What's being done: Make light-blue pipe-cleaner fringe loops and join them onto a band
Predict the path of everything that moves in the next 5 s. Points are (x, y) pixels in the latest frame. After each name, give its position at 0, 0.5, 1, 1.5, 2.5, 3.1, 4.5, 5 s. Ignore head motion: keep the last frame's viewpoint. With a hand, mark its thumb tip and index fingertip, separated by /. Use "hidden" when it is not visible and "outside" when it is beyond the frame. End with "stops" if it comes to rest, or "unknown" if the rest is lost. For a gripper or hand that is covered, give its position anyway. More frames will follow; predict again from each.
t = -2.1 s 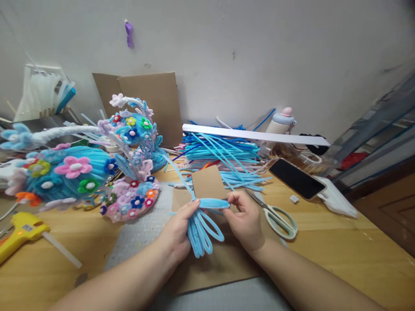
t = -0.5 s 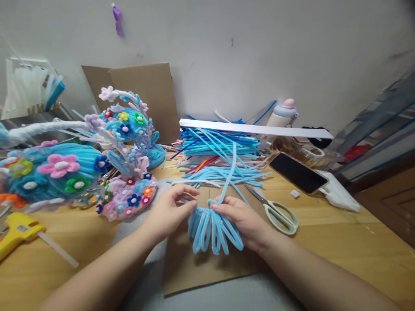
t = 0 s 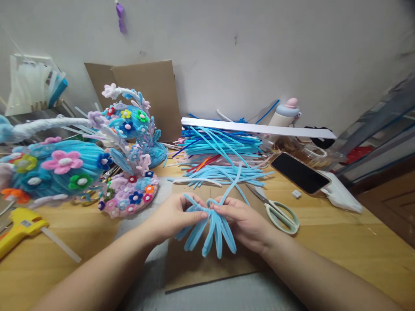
light-blue pipe-cleaner looped fringe band: (210, 226) (206, 230) (210, 222) (208, 240) (210, 236) (211, 235) (213, 235) (212, 242)
left hand: (209, 213)/(206, 208) (210, 211)/(212, 214) (203, 211)/(208, 202) (212, 233)/(211, 233) (215, 221)/(210, 220) (215, 226)/(211, 222) (210, 229)/(214, 232) (216, 233)/(213, 233)
right hand: (214, 208)/(212, 207) (215, 215)/(208, 211) (211, 216)/(209, 214) (211, 226)/(206, 221) (211, 222)/(209, 217) (210, 222)/(210, 217) (212, 229)/(212, 223) (219, 229)/(218, 223)

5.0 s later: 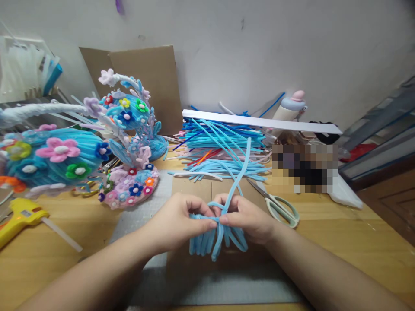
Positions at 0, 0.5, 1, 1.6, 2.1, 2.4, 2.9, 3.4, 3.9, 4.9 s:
left hand: (217, 225)/(214, 225) (216, 216)/(212, 217) (215, 214)/(209, 215) (217, 216)/(211, 219) (216, 217)/(210, 219) (215, 216)/(210, 217) (214, 214)/(208, 216) (214, 213)/(207, 214) (210, 214)/(211, 215) (212, 217)/(210, 219)
right hand: (221, 221)/(219, 216) (214, 218)/(214, 212) (213, 217)/(213, 211) (219, 220)/(214, 214) (216, 218)/(210, 211) (214, 219)/(210, 211) (214, 217)/(210, 208) (212, 217)/(211, 211) (214, 209)/(211, 202) (213, 217)/(210, 207)

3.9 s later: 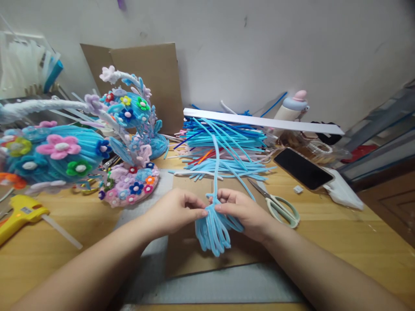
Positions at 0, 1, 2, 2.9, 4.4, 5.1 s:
light-blue pipe-cleaner looped fringe band: (213, 229) (211, 233) (208, 230) (210, 233) (208, 229) (210, 211)
left hand: (211, 213)/(211, 214) (213, 216)/(211, 218) (213, 213)/(210, 216) (215, 218)/(213, 219) (212, 210)/(210, 213) (207, 191)/(190, 174)
right hand: (215, 208)/(212, 201) (214, 216)/(211, 206) (213, 217)/(210, 206) (214, 218)/(213, 214) (213, 216)/(212, 214) (219, 193)/(219, 192)

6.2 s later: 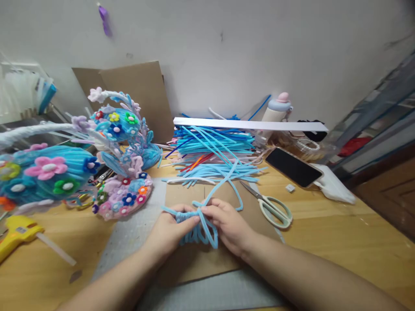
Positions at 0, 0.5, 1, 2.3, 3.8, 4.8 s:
light-blue pipe-cleaner looped fringe band: (198, 226) (193, 230) (194, 236) (193, 232) (189, 238) (191, 230)
left hand: (200, 217)/(198, 218) (200, 220)/(196, 221) (198, 219)/(197, 219) (198, 217)/(192, 219) (197, 218)/(194, 218) (191, 225)/(196, 224)
right hand: (200, 208)/(199, 209) (196, 219)/(197, 214) (198, 219)/(196, 213) (195, 219)/(197, 219) (197, 219)/(199, 217) (197, 216)/(202, 230)

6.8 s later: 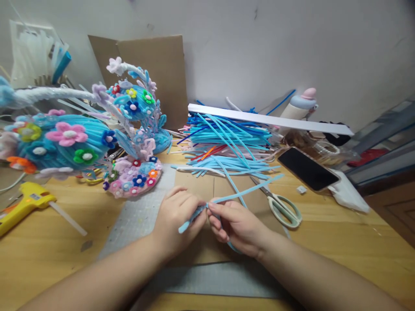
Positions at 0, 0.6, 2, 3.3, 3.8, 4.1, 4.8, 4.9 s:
light-blue pipe-cleaner looped fringe band: (200, 213) (198, 210) (199, 211) (201, 215) (203, 215) (203, 215) (201, 230) (199, 233)
left hand: (204, 210)/(206, 210) (203, 207)/(203, 209) (204, 209)/(204, 211) (206, 214)/(208, 216) (211, 216)/(208, 220) stops
right hand: (210, 204)/(209, 216) (210, 207)/(214, 208) (211, 202)/(214, 218) (213, 207)/(211, 208) (210, 218)/(213, 219) (208, 217)/(213, 214) (214, 218)/(210, 221) (214, 219)/(209, 223)

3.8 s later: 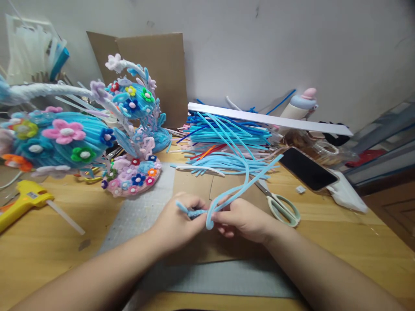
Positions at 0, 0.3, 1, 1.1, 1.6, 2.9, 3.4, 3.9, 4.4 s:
light-blue pipe-cleaner looped fringe band: (202, 214) (202, 215) (200, 229) (198, 232) (197, 234) (208, 196) (213, 241) (194, 240) (205, 247)
left hand: (210, 215)/(207, 219) (210, 215)/(208, 219) (209, 217)/(205, 217) (210, 218)/(205, 217) (210, 217)/(206, 216) (198, 183)/(206, 189) (210, 221)/(207, 223) (189, 181)/(188, 185) (214, 236)/(204, 239)
right hand: (210, 217)/(213, 219) (207, 216)/(212, 214) (213, 217)/(209, 221) (213, 218)/(208, 222) (213, 217)/(209, 219) (219, 188)/(212, 191) (215, 204)/(211, 200) (216, 207)/(202, 197) (211, 201)/(207, 200)

